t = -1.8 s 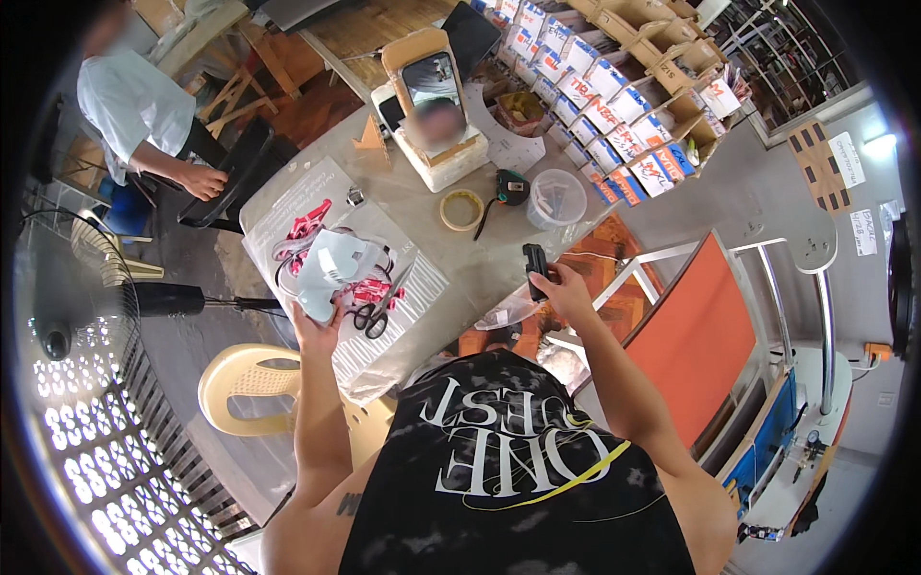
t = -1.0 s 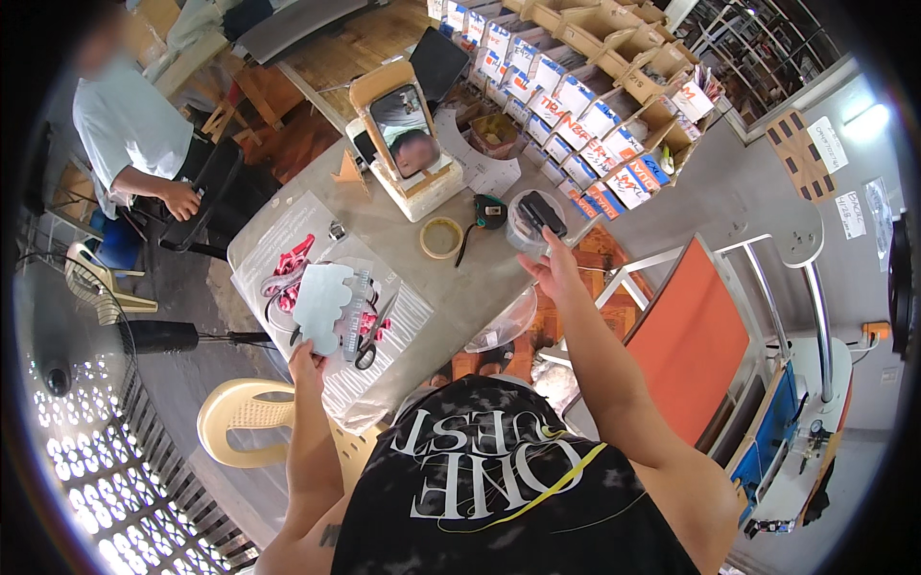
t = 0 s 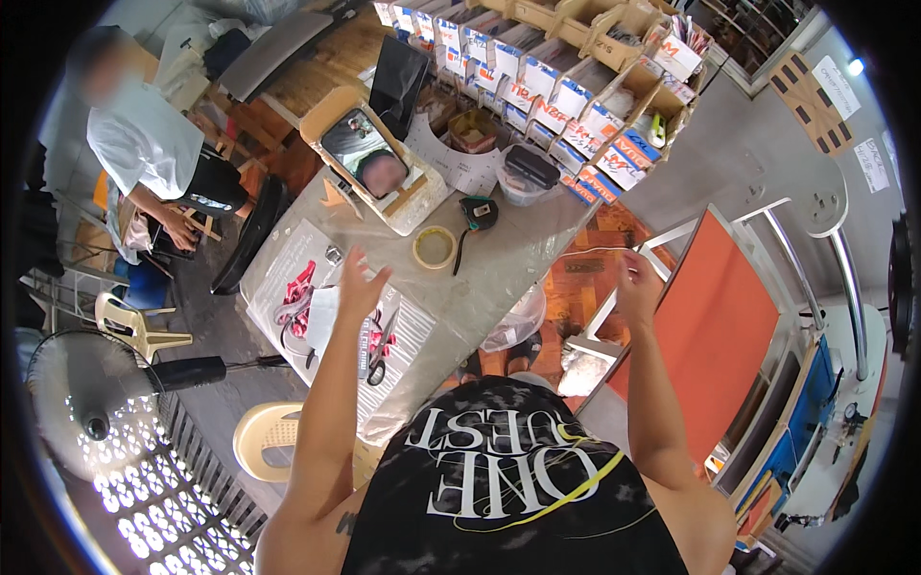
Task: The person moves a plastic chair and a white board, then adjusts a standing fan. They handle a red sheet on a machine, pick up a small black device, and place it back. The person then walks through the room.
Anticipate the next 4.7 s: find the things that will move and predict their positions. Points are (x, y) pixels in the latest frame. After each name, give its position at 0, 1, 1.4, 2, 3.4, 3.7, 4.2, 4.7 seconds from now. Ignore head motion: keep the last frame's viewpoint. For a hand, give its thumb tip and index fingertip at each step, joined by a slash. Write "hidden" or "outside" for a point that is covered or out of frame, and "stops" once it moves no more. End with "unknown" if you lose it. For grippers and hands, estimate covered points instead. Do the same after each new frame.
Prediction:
left hand: (386, 271)/(353, 248) (400, 223)/(367, 205) (401, 225)/(365, 209) (412, 290)/(413, 290) (455, 350)/(457, 344) (490, 355)/(489, 347) (385, 351)/(373, 348) (329, 337)/(327, 342)
right hand: (618, 264)/(624, 255) (652, 317)/(673, 306) (652, 317)/(673, 306) (655, 317)/(674, 306) (659, 308)/(678, 298) (655, 305)/(675, 296) stops

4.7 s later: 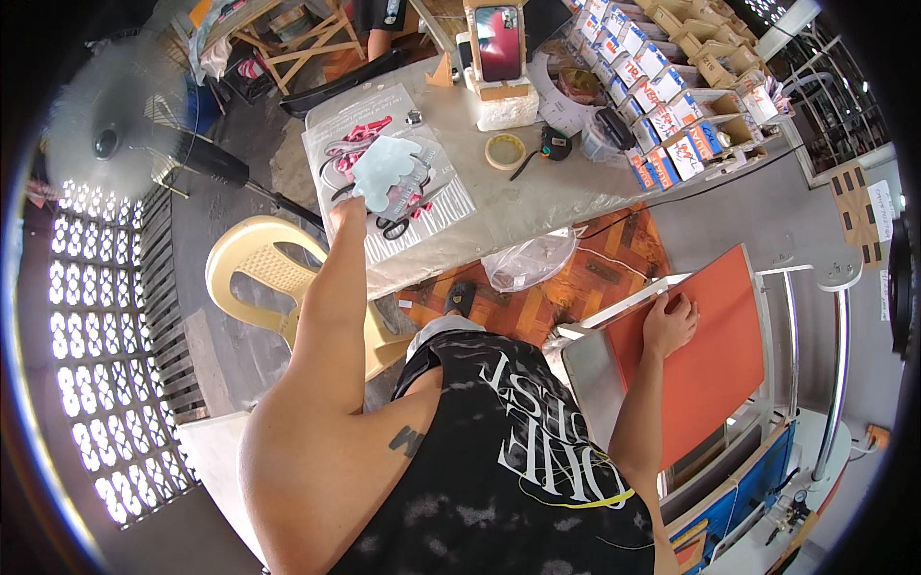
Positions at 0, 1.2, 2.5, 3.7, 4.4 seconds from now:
printed transfer paper cutout: (389, 174) (565, 239) (489, 189) (387, 173) (387, 173)
black-handled scissors: (403, 220) (403, 220) (420, 212) (439, 244) (477, 270)
gray-handled scissors: hidden (371, 194) (371, 194) (457, 245) (697, 196)
left hand: (361, 195)/(355, 200) (467, 231)/(462, 218) (421, 219)/(407, 207) (448, 224)/(438, 231) (490, 268)/(486, 273)
right hand: (666, 296)/(686, 295) (569, 264)/(570, 248) (524, 187)/(510, 174) (452, 221)/(445, 224) (684, 200)/(683, 190)

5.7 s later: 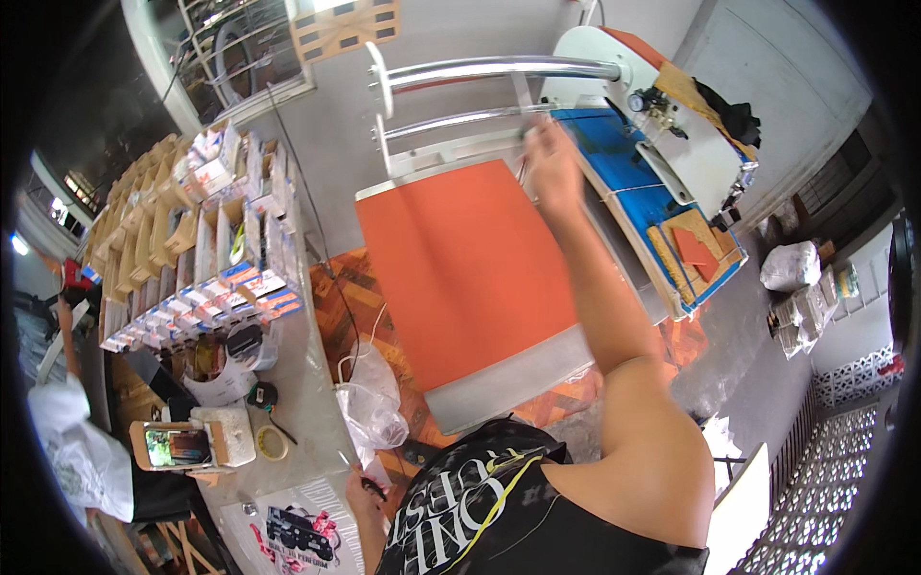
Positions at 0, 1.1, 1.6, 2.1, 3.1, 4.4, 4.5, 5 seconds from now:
black-handled scissors: (373, 487) (393, 431) (411, 436) (434, 511) (416, 463) (365, 425) stops
left hand: (350, 471)/(359, 466) (392, 433)/(402, 431) (417, 433)/(424, 440) (440, 505)/(441, 519) (428, 467)/(429, 477) (359, 410)/(357, 407) (361, 411)/(360, 411) (352, 414)/(359, 415)
right hand: (529, 135)/(528, 122) (662, 70)/(676, 69) (661, 71)/(669, 71) (601, 102)/(604, 90) (418, 314)/(409, 286) unknown

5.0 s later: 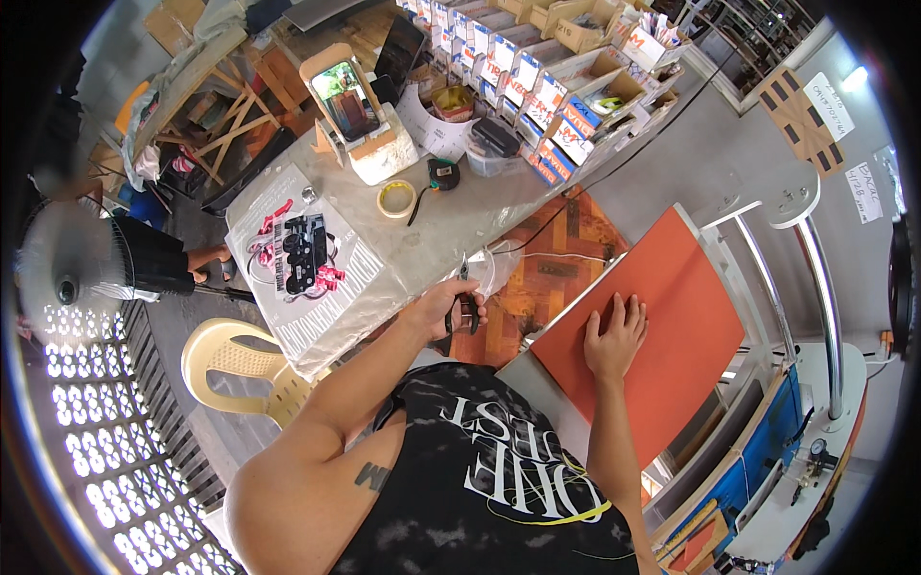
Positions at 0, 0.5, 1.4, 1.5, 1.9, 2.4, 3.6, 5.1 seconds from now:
black-handled scissors: (463, 299) (465, 318) (461, 319) (460, 318) (459, 319) (456, 319) (458, 322) (416, 347)
left hand: (476, 281)/(477, 288) (476, 305)/(476, 312) (470, 307)/(472, 316) (469, 306)/(472, 316) (470, 307)/(471, 317) (468, 310)/(469, 316) (460, 335)/(452, 333) (416, 362)/(401, 367)

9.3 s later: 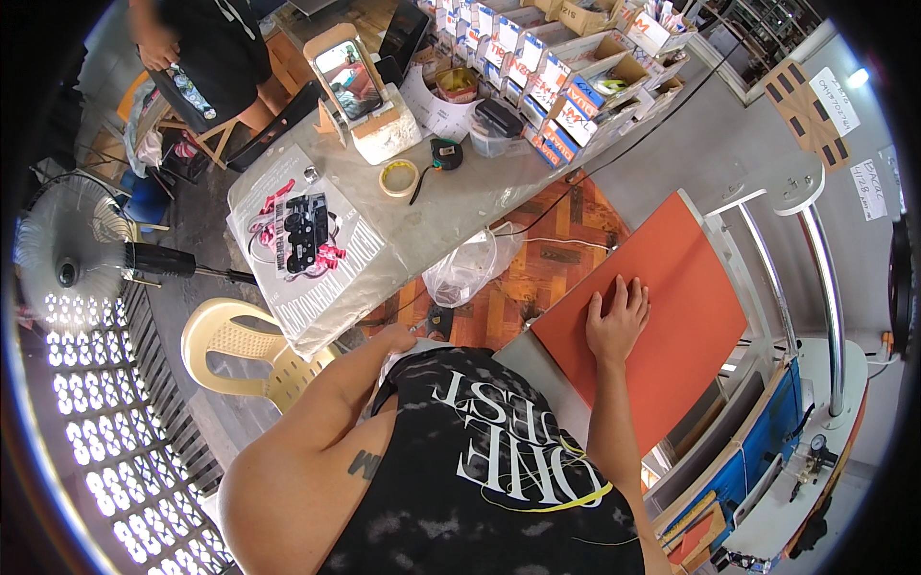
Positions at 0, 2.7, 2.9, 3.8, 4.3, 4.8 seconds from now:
black-handled scissors: (416, 328) (416, 327) (416, 327) (418, 324) (420, 322) (434, 314)
left hand: (412, 341)/(403, 340) (412, 341)/(402, 344) (413, 340)/(403, 342) (414, 341)/(402, 339) (417, 340)/(405, 336) (432, 325)/(425, 324)

